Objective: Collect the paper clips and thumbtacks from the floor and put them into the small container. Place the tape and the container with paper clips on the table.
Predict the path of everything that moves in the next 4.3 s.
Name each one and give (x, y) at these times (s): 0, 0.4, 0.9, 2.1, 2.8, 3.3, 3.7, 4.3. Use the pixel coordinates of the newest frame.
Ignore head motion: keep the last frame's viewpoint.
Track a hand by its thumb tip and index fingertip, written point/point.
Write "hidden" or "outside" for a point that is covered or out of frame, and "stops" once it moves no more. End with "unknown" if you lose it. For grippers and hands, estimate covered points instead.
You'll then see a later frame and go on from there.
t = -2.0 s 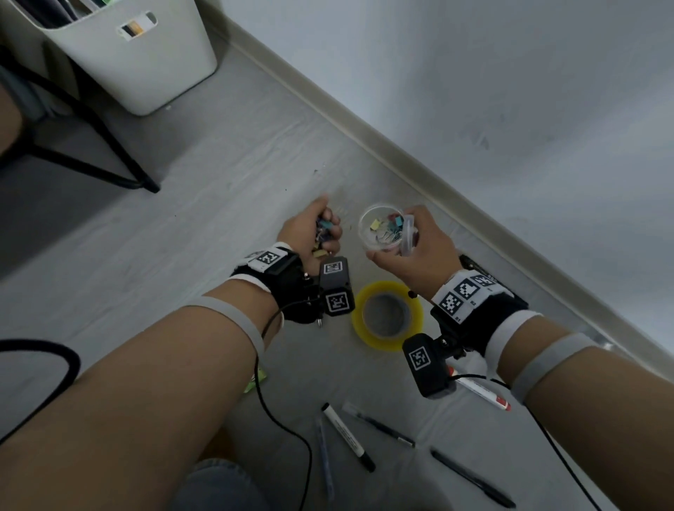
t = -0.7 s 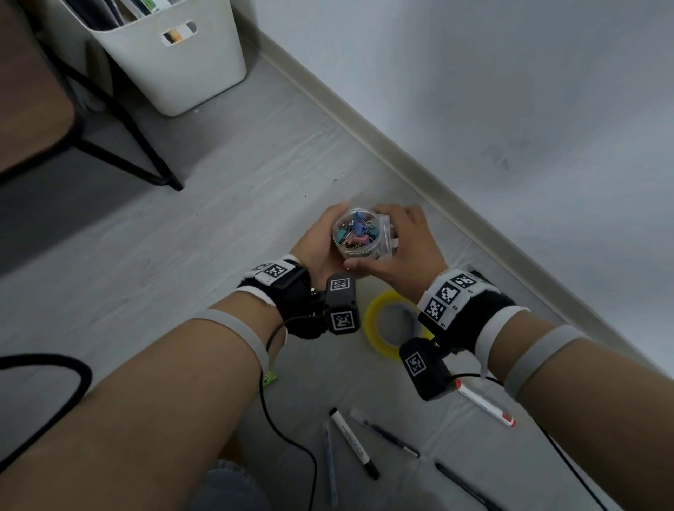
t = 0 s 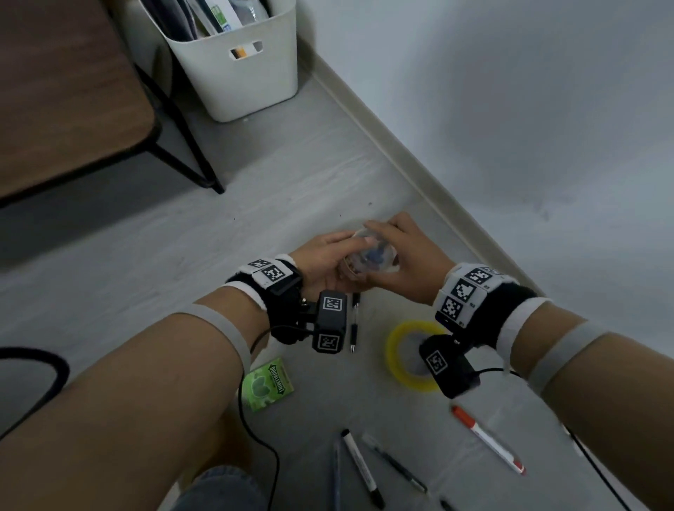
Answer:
small clear round plastic container: (371, 256) (363, 273) (353, 290) (294, 365) (355, 359) hidden hidden hidden
yellow tape roll: (417, 355) (417, 355) (417, 355) (417, 355) (401, 365) hidden hidden hidden
green chewing gum pack: (266, 384) (266, 384) (266, 384) hidden (341, 372) outside hidden hidden
left hand: (375, 245)/(377, 244) (368, 267)/(370, 264) (360, 286)/(357, 276) (309, 363)/(293, 340) (368, 346)/(347, 339) unknown
right hand: (359, 280)/(363, 227) (359, 297)/(355, 251) (344, 313)/(358, 276) (303, 329)/(298, 346) (416, 361)/(423, 352) unknown

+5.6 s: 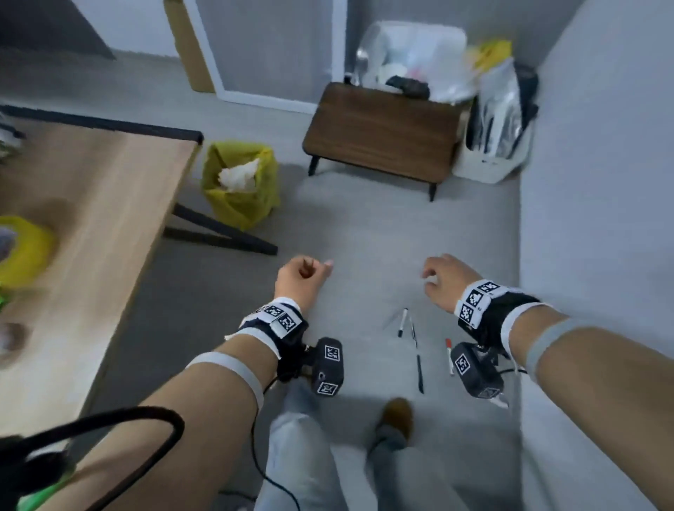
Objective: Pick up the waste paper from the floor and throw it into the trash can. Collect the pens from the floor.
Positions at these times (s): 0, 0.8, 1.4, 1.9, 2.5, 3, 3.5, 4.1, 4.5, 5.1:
crumpled white paper: hidden (498, 383) (469, 361) (388, 240) hidden hidden hidden hidden hidden hidden
white marker with red cap: (450, 356) (450, 356) (450, 356) (450, 356) (450, 356) (450, 356) (450, 356) (449, 329) (488, 317) (497, 304)
white marker with black cap: (403, 321) (403, 321) (403, 321) hidden hidden hidden (406, 317) (421, 320) (455, 300) (473, 312)
slim black pen: (419, 373) (419, 373) (419, 373) (419, 373) (419, 373) (419, 373) (419, 373) hidden hidden (479, 323)
left hand: (330, 264)/(318, 276) (420, 341)/(416, 339) (447, 345)/(449, 339) (388, 243)/(387, 244) (247, 160)/(241, 173) (368, 261)/(366, 258) (406, 325)/(399, 310) (422, 328)/(417, 319) (455, 304)/(451, 303) (480, 325)/(474, 325)
right hand: (428, 286)/(424, 279) (472, 414)/(473, 410) (470, 370)/(470, 366) (396, 252)/(398, 250) (298, 208)/(296, 209) (386, 284)/(384, 283) (418, 365)/(450, 350) (451, 341)/(455, 336) (485, 329)/(486, 324) (489, 309)/(489, 305)

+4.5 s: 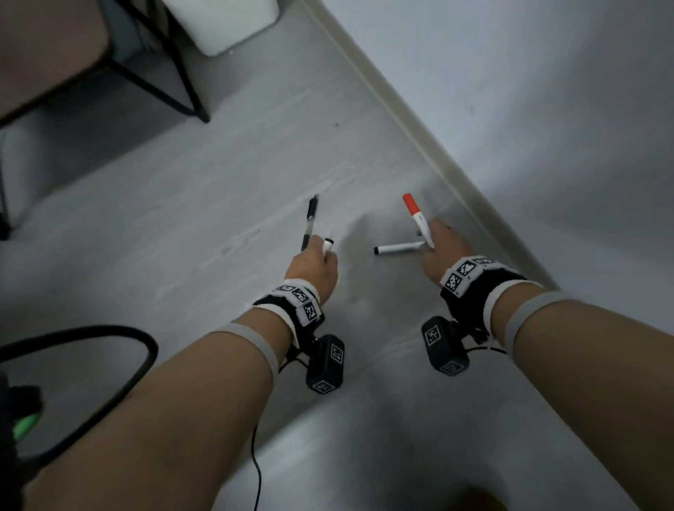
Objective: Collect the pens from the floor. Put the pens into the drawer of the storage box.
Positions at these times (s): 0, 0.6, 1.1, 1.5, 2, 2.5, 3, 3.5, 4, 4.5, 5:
white marker with red cap: (419, 219) (413, 186) (393, 241) (408, 238) (445, 242) (393, 208) hidden hidden hidden hidden hidden
white marker with black cap: (327, 247) (375, 238) (306, 217) (296, 218) (338, 218) (203, 201) hidden hidden hidden hidden hidden
white marker with black cap: (399, 249) (399, 249) (399, 249) (407, 243) (443, 249) (415, 219) hidden hidden hidden hidden hidden
black marker: (465, 251) (465, 251) (465, 251) (449, 231) (440, 252) (405, 234) hidden hidden hidden hidden hidden
black and clear click pen: (310, 221) (310, 221) (310, 221) (312, 209) (352, 241) (283, 275) hidden hidden hidden hidden hidden
slim black pen: hidden (408, 245) (313, 204) (302, 208) (351, 210) (249, 192) hidden hidden hidden hidden hidden
left hand: (335, 251)/(330, 254) (407, 251)/(397, 259) (329, 220)/(316, 227) (312, 227)/(298, 221) (358, 226)/(349, 240) (265, 219)/(265, 234) unknown
right hand: (424, 246)/(420, 235) (400, 208)/(395, 201) (412, 257)/(405, 237) (408, 253)/(419, 244) (437, 267)/(452, 261) (380, 263)/(401, 274) unknown

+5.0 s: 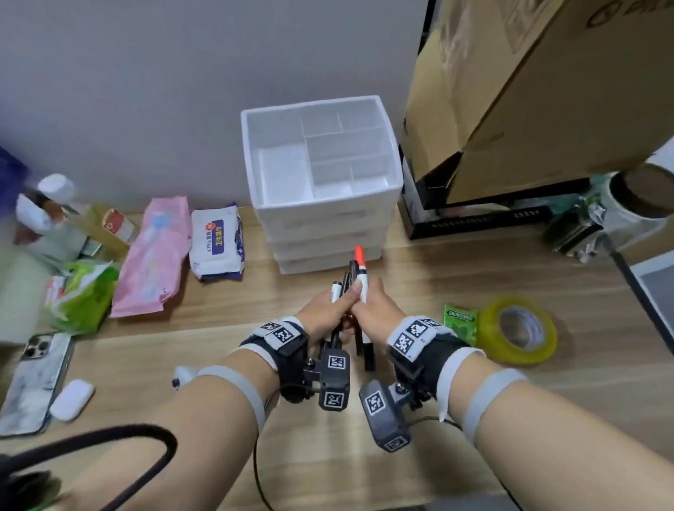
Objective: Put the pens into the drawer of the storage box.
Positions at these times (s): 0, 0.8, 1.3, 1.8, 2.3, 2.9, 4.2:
white marker with red cap: (361, 271) (299, 266) (286, 268) (310, 265) (356, 288) (385, 276) (342, 307)
white marker with black cap: (336, 292) (285, 292) (258, 287) (276, 274) (329, 281) (355, 281) hidden
white marker with black cap: (366, 342) (319, 331) (277, 302) hidden hidden hidden hidden
black marker: (413, 327) (302, 305) (264, 304) (278, 288) (333, 288) (368, 279) (338, 285)
clear plastic drawer: (326, 262) (326, 262) (329, 258) (346, 288) (348, 298) (348, 298) (337, 296)
left hand: (364, 278)/(354, 312) (322, 298)/(316, 301) (285, 308)/(275, 297) (295, 303)/(292, 287) (334, 308)/(337, 290) (358, 297)/(368, 270) (290, 249)/(261, 237)
right hand: (350, 298)/(357, 288) (314, 312)/(306, 283) (330, 256)/(327, 260) (339, 307)/(339, 316) (373, 265)/(382, 262) (389, 273)/(380, 267) (348, 319)/(338, 318)

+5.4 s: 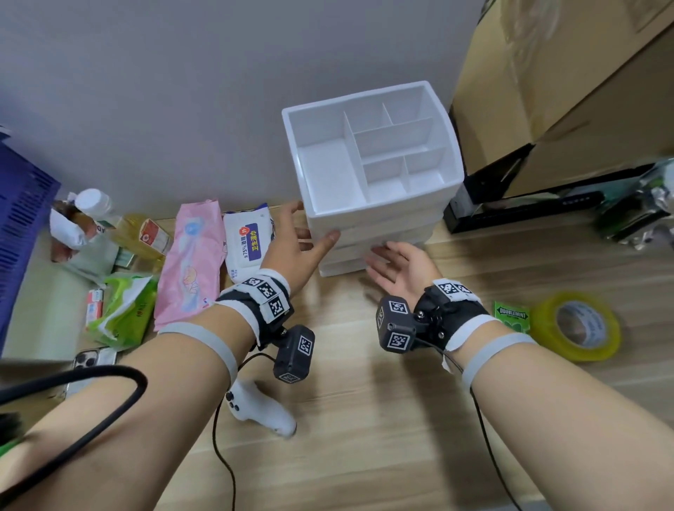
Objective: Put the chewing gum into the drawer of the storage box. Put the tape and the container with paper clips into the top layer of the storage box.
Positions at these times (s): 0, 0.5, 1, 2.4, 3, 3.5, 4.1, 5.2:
green chewing gum pack: (512, 316) (512, 316) (512, 316) (491, 275) (349, 274) (355, 279) hidden hidden
clear plastic drawer: (381, 242) (392, 277) (398, 276) (398, 276) (398, 276) (396, 274) (371, 254) hidden
clear plastic drawer: (384, 221) (384, 221) (384, 221) (384, 221) (384, 221) (384, 221) (384, 221) (412, 259)
left hand: (336, 232)/(306, 210) (339, 229)/(313, 225) (379, 283)/(366, 291) (343, 261)/(303, 240) (325, 236)/(303, 211) (327, 198)/(303, 162) (317, 206)/(309, 183) (346, 205)/(311, 208)
right hand: (386, 245)/(376, 248) (409, 296)/(407, 306) (486, 341)/(478, 341) (501, 278)/(515, 260) (364, 286)/(364, 261) (402, 298)/(397, 304) (362, 265)/(364, 252) (430, 270)/(425, 285)

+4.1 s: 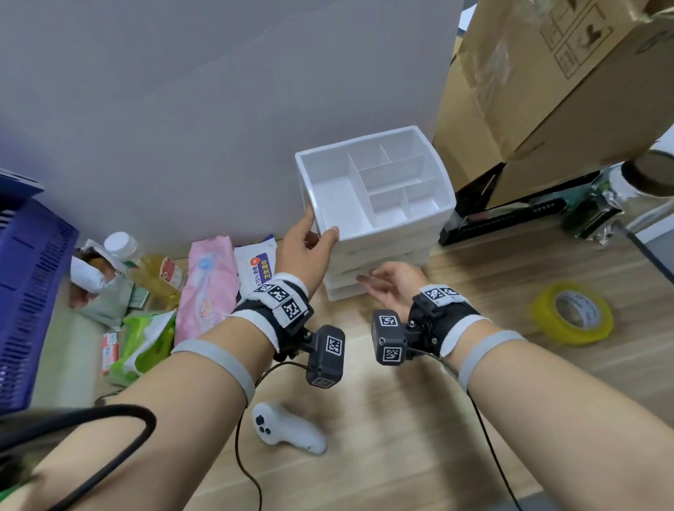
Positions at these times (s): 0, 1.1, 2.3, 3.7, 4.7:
small clear round plastic container: hidden hidden (558, 353) (367, 203) (371, 203)
yellow tape roll: (573, 313) (573, 313) (579, 322) (423, 257) (402, 239)
clear plastic drawer: (383, 245) (418, 267) (409, 276) (409, 276) (400, 249)
left hand: (334, 227)/(321, 209) (359, 224)/(327, 230) (560, 376)/(550, 335) (385, 196)/(346, 203) (377, 179)/(352, 207)
right hand: (374, 277)/(374, 266) (438, 272)/(434, 287) (576, 346)/(573, 337) (427, 273)/(433, 256) (414, 266)/(416, 262)

